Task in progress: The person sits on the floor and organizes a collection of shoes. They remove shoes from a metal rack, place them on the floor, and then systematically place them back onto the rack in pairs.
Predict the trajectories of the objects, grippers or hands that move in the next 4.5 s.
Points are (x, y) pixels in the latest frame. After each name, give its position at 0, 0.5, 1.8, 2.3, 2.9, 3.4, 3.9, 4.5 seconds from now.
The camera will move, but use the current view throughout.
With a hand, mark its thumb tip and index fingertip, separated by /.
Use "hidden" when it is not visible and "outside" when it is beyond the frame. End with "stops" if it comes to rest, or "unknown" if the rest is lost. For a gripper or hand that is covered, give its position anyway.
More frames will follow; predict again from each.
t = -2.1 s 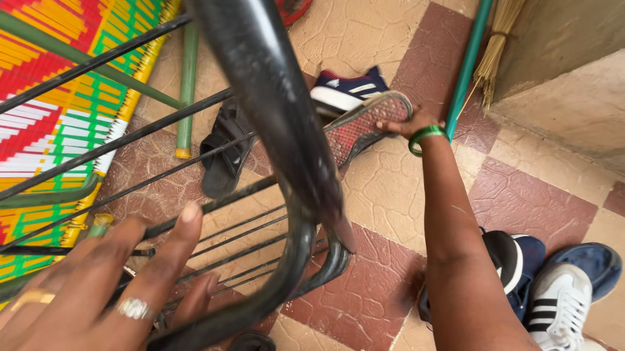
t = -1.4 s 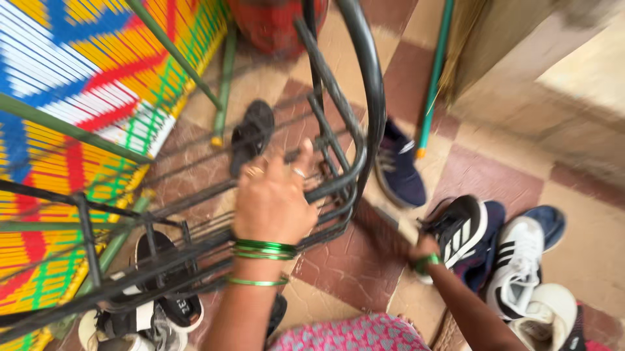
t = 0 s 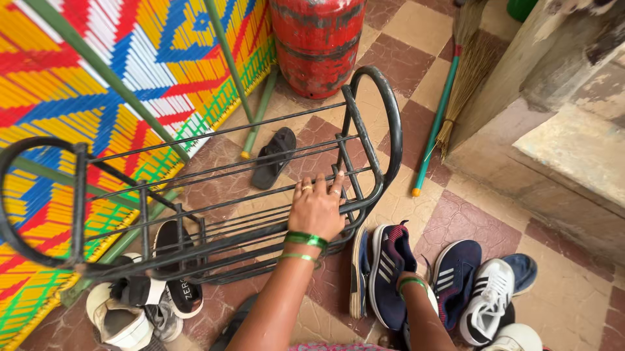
black metal shoe rack: (229, 200) (228, 216) (230, 246) (230, 220) stops
left hand: (342, 205)/(340, 175) (358, 215)/(343, 176) (134, 245)/(112, 224) (131, 242)/(74, 235) (175, 255)/(126, 242) (296, 332)/(263, 293) (322, 320)/(308, 276) (316, 322)/(309, 286)
right hand: (395, 286)/(398, 283) (388, 267)/(395, 251) (371, 190)/(434, 158) (401, 187)/(402, 197) (409, 252)/(414, 234) (401, 316)/(404, 299) (398, 308)/(397, 295) (389, 312)/(389, 298)

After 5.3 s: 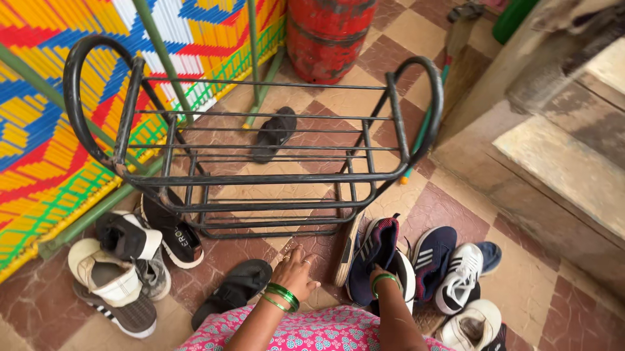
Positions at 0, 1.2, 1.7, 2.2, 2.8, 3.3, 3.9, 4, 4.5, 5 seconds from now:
navy sneaker with red heel pattern: (375, 258) (332, 257) (288, 224) (290, 217) (285, 216) (281, 227) (286, 235) (287, 236) (293, 238) (293, 236)
left hand: (317, 286)/(312, 254) (324, 276)/(301, 253) (277, 236)/(279, 226) (291, 244)/(283, 216) (297, 259)/(291, 225) (286, 254)/(267, 223) (285, 241)/(266, 222) (287, 244)/(257, 225) (288, 257)/(239, 231) (314, 277)/(308, 248)
right hand: (374, 290)/(376, 274) (373, 266)/(373, 255) (332, 250)/(333, 237) (315, 268)/(321, 258) (312, 270)/(311, 253) (306, 301)/(292, 274) (311, 271)/(313, 235) (315, 270)/(328, 231) (329, 246)/(334, 239) (324, 252)/(328, 251)

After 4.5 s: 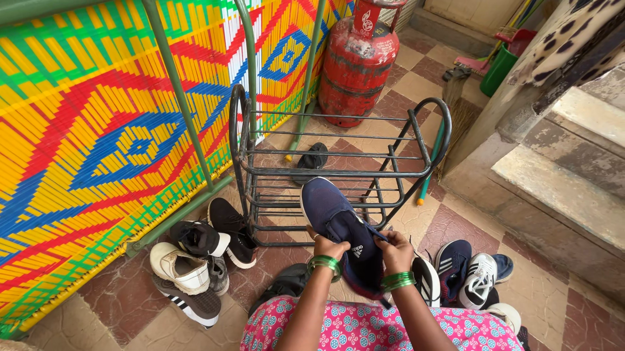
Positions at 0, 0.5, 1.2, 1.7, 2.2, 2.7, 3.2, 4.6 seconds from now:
navy sneaker with red heel pattern: (344, 234) (349, 229) (369, 242) (410, 232) (387, 232) (405, 168) (410, 131) (410, 139)
left hand: (347, 242)/(304, 227) (370, 254)/(364, 233) (358, 257)/(345, 248) (385, 254)/(382, 245) (363, 235)/(356, 236) (387, 168)/(378, 170) (396, 143)/(389, 131) (451, 279)/(454, 252)
right hand: (376, 236)/(379, 231) (378, 234)/(379, 234) (400, 238)/(402, 242) (396, 253)/(402, 231) (393, 264)/(425, 233) (394, 231)/(428, 185) (402, 169)/(421, 143) (445, 272)/(446, 271)

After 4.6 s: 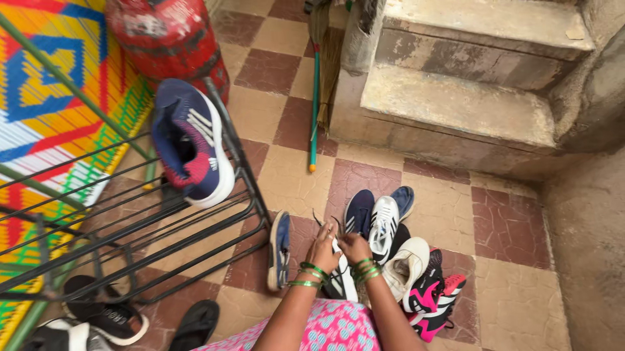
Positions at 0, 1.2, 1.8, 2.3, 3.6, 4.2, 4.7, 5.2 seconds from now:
navy sneaker with red heel pattern: (358, 214) (343, 232) (318, 205) (96, 201) (129, 167) stops
left hand: (339, 253)/(333, 222) (320, 258)/(314, 242) (319, 270)/(289, 237) (135, 268)/(128, 239) (125, 220)/(105, 211) (270, 280)/(231, 260) (325, 260)/(294, 237) (331, 238)/(306, 220)
right hand: (338, 241)/(341, 237) (344, 249)/(351, 244) (319, 302)/(313, 303) (148, 327)/(131, 327) (167, 262)/(158, 244) (306, 273)/(301, 262) (388, 249)/(390, 241) (366, 268)/(366, 262)

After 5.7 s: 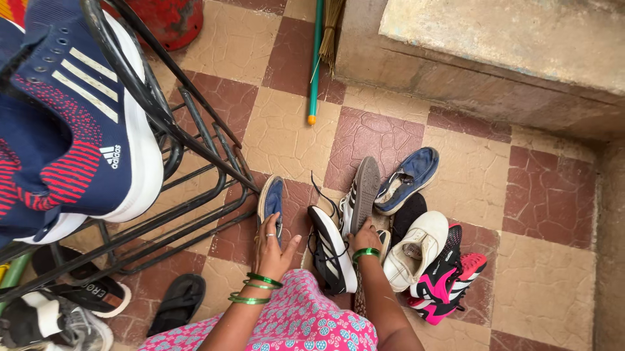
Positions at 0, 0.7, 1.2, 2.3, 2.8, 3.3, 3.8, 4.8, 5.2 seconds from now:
white sneaker with black stripes: (360, 198) (365, 216) (314, 226) outside outside outside outside stops
left hand: (298, 237)/(275, 213) (309, 248)/(290, 227) (316, 287)/(298, 252) outside outside/(31, 218) (2, 191)/(12, 170) outside (320, 243)/(311, 208) (309, 239)/(302, 207)
right hand: (347, 236)/(372, 217) (376, 236)/(369, 229) (365, 254)/(341, 241) outside (8, 330)/outside (7, 253)/outside (66, 276)/(46, 257) (343, 243)/(350, 225) (329, 246)/(342, 222)

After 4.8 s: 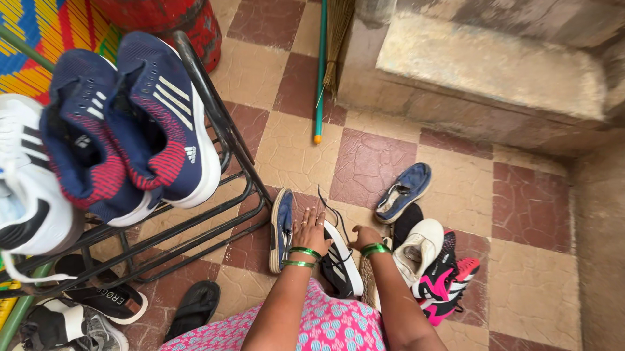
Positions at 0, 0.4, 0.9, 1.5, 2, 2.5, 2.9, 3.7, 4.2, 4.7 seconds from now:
black sneaker with white stripes: (340, 261) (341, 250) (334, 225) (296, 254) (129, 341) outside outside outside outside (206, 246)
left hand: (330, 243)/(321, 211) (318, 241)/(311, 212) (312, 245)/(299, 215) (299, 258)/(286, 220) (175, 301)/(179, 270) (2, 332)/(22, 305) outside (74, 340)/(63, 316) (193, 323)/(185, 311) (230, 230)/(228, 224)
right hand: (348, 246)/(354, 229) (335, 250)/(345, 228) (343, 220)/(352, 207) (338, 187)/(329, 178) (213, 211)/(212, 188) outside/(38, 272) outside outside/(24, 347) outside/(164, 324) (237, 268)/(234, 211)

